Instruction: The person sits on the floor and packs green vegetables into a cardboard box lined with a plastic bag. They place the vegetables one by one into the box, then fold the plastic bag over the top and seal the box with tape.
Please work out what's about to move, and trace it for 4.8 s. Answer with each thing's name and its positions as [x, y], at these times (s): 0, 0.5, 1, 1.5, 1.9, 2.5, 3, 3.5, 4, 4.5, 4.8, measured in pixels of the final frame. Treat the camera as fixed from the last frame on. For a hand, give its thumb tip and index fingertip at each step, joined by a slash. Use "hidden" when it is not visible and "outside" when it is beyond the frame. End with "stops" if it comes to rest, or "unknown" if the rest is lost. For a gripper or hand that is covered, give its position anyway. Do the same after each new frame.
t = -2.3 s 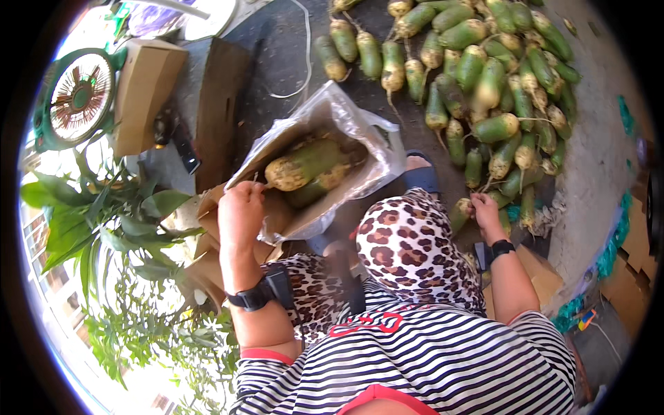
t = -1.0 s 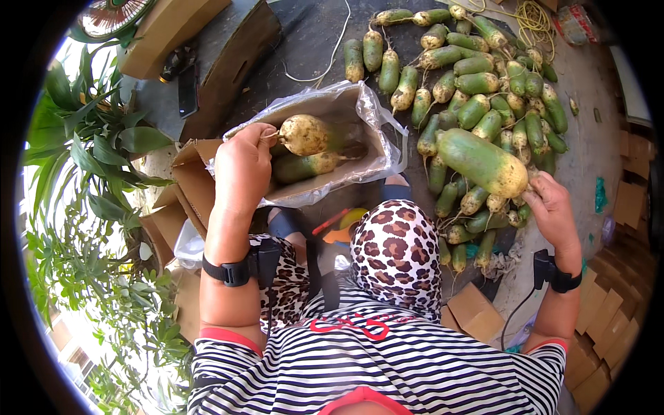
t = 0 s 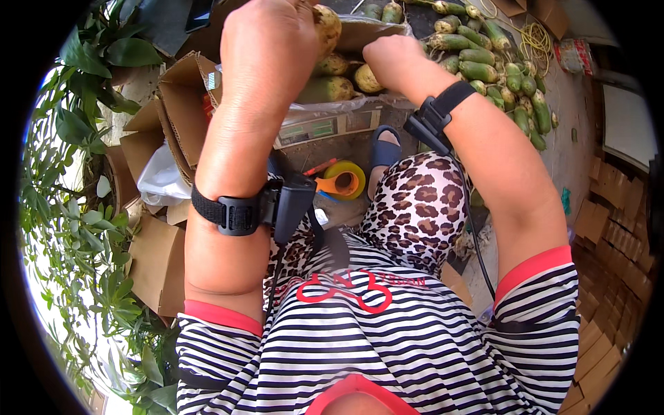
clear plastic liner bag: [348, 102] [387, 84] [393, 80] [325, 93] [330, 92] [338, 89] [394, 74] stops
green radish with mottled end: [326, 29] [297, 64] [283, 49] [289, 55] [298, 50] [312, 43] [307, 40] [497, 134] [470, 143] [453, 149] [453, 149]
large green radish: [368, 78] [370, 74] [370, 74] [370, 74] [370, 74] [370, 74] [408, 61] [525, 173] [481, 152] stops
left hand: outside outside/[289, 8] [247, 4]/[261, 2] [251, 12]/[263, 10] [262, 21]/[278, 20] [259, 10]/[277, 7] [265, 7]/[291, 0] [524, 114]/[517, 120] [486, 160]/[481, 158] [461, 211]/[476, 196] [389, 198]/[397, 181]
right hand: [383, 66]/[378, 63] [430, 53]/[425, 46] [443, 53]/[437, 44] [404, 45]/[402, 29] [333, 62]/[334, 33] [403, 47]/[400, 20] [433, 26]/[421, 32] [555, 158]/[545, 155] [522, 165]/[516, 162] [478, 139]/[478, 135] [451, 128]/[451, 127]

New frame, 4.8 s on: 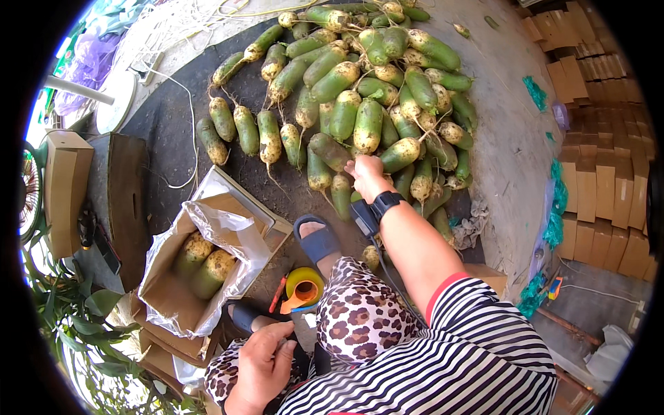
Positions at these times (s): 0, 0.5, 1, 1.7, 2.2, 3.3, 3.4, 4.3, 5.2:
clear plastic liner bag: [230, 237] [230, 237] [230, 237] [230, 237] [230, 237] [230, 237] [230, 237] [211, 268] [180, 290]
green radish with long root: [334, 81] [334, 81] [334, 81] [327, 96] [209, 265] [203, 267] [203, 267] [203, 267] [228, 242]
left hand: [294, 349]/[291, 333] [287, 367]/[285, 350] [273, 352]/[268, 332] [291, 384]/[284, 360] [302, 403]/[300, 383] [201, 363]/[192, 350] [191, 360]/[183, 345] [200, 323]/[191, 309] [249, 324]/[236, 315]
right hand: [358, 160]/[360, 156] [364, 154]/[363, 155] [368, 67]/[360, 55] [372, 69]/[383, 71] [216, 244]/[221, 231] [158, 274]/[149, 255] [156, 275]/[148, 257] [198, 216]/[199, 205] [208, 218]/[217, 210]

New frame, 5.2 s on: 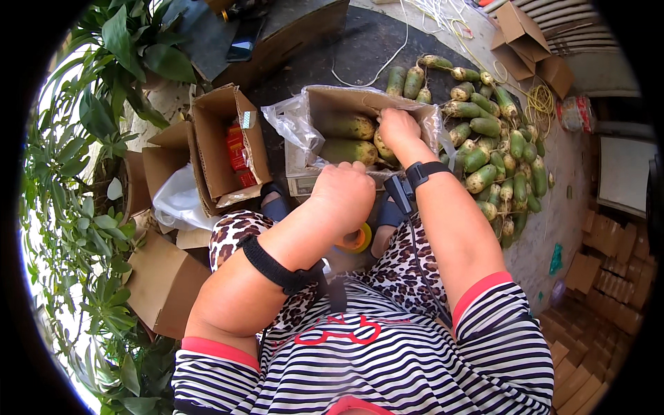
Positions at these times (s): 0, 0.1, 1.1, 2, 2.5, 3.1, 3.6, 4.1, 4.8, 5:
clear plastic liner bag: [306, 130] [301, 131] [356, 159] [383, 114] [355, 139] [373, 134] [382, 136] [376, 134] [354, 136] [351, 141]
left hand: [360, 207]/[354, 191] [359, 207]/[352, 192] [287, 121]/[276, 138] [385, 118]/[391, 128] [313, 103]/[300, 123] [333, 100]/[325, 117] [381, 109]/[372, 84] [358, 111]/[348, 130] [338, 156]/[327, 156] [339, 120]/[333, 117]
right hand: [380, 119]/[385, 122] [382, 124]/[385, 124] [439, 129]/[444, 129] [387, 80]/[349, 101] [387, 155]/[392, 151] [418, 126]/[404, 128] [357, 122]/[353, 123] [392, 126]/[396, 125] [370, 155]/[366, 116] [367, 140]/[360, 134]

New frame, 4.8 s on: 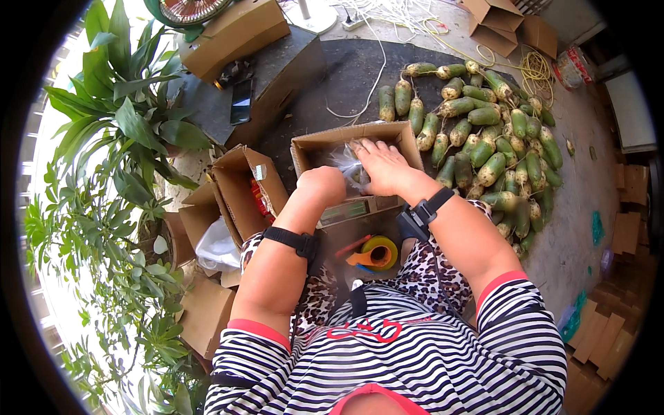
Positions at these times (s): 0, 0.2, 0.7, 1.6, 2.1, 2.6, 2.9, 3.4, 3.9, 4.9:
clear plastic liner bag: [348, 166] [350, 170] [350, 176] [347, 173] [343, 167] [366, 158] stops
small red card: hidden hidden hidden hidden [268, 201] [306, 154] [357, 173] [354, 174] [354, 174] hidden
left hand: [340, 187]/[333, 188] [324, 158]/[322, 155] [253, 201]/[255, 202] [271, 196]/[270, 201] [263, 200]/[264, 206] [284, 164]/[284, 161] [347, 170]/[337, 162] [322, 166]/[309, 168] [354, 211]/[347, 185] [328, 160]/[325, 169]
right hand: [367, 179]/[355, 145] [366, 165]/[361, 161] [370, 158]/[374, 155] [364, 169]/[376, 154] [360, 173]/[366, 159] [381, 135]/[393, 141] [412, 137]/[419, 138] [401, 157]/[409, 161] [392, 197]/[386, 173] [388, 145]/[410, 138]

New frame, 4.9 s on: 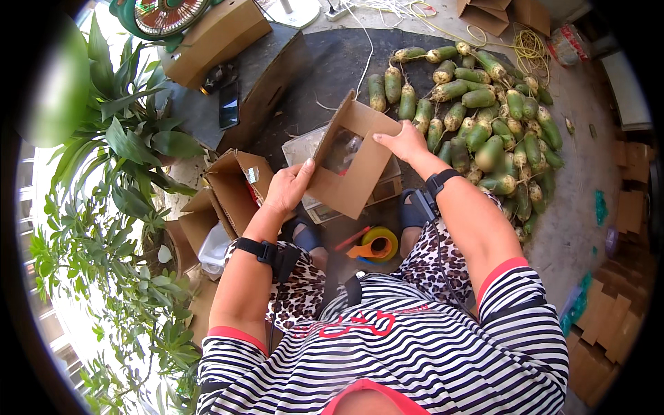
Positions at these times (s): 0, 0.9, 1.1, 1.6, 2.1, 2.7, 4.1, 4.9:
cardboard packing box: [351, 156] [345, 160] [343, 163] [346, 163] [344, 163] [345, 163] [350, 159] [343, 176]
blue and orange tape dispenser: [376, 246] [376, 246] [376, 246] [376, 246] [376, 246] [376, 246] [427, 124] [338, 135]
left hand: [312, 161]/[312, 169] [364, 171]/[334, 143] [362, 169]/[333, 141] [366, 165]/[338, 138] [367, 220]/[344, 171] [372, 210]/[348, 167] [374, 208]/[353, 166] [299, 150]/[320, 156]
right hand: [373, 138]/[396, 127] [348, 134]/[356, 103] [348, 133]/[352, 104] [348, 134]/[341, 108] [343, 134]/[335, 106] [347, 127]/[349, 95] [438, 121]/[449, 118] [353, 123]/[362, 116]

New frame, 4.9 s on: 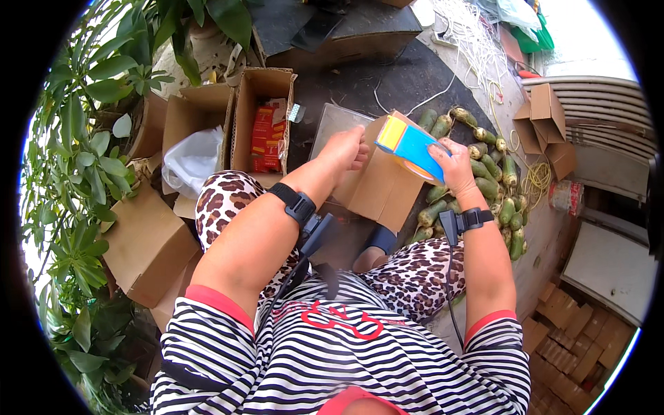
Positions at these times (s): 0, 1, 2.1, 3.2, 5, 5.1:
cardboard packing box: [382, 176] [385, 172] [390, 175] [385, 164] [373, 153] [372, 152]
blue and orange tape dispenser: [413, 148] [406, 140] [426, 150] [424, 146] [433, 194] [435, 187]
left hand: [366, 129]/[372, 145] [382, 121]/[386, 123] [379, 128]/[378, 127] [365, 221]/[384, 190] [351, 210]/[370, 171] [351, 209]/[369, 170]
right hand: [430, 149]/[431, 147] [421, 142]/[429, 144] [431, 148]/[447, 157] [418, 133]/[410, 136] [398, 178]/[398, 169] [398, 174]/[398, 163]

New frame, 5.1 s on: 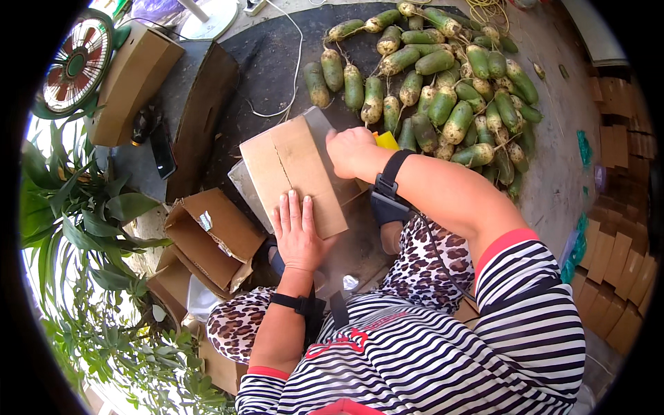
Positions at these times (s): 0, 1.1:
cardboard packing box: [294, 178] [274, 184]
blue and orange tape dispenser: [385, 141] [352, 209]
left hand: [333, 233]/[308, 196] [286, 205]/[325, 201]
right hand: [343, 162]/[337, 148] [368, 212]/[354, 188]

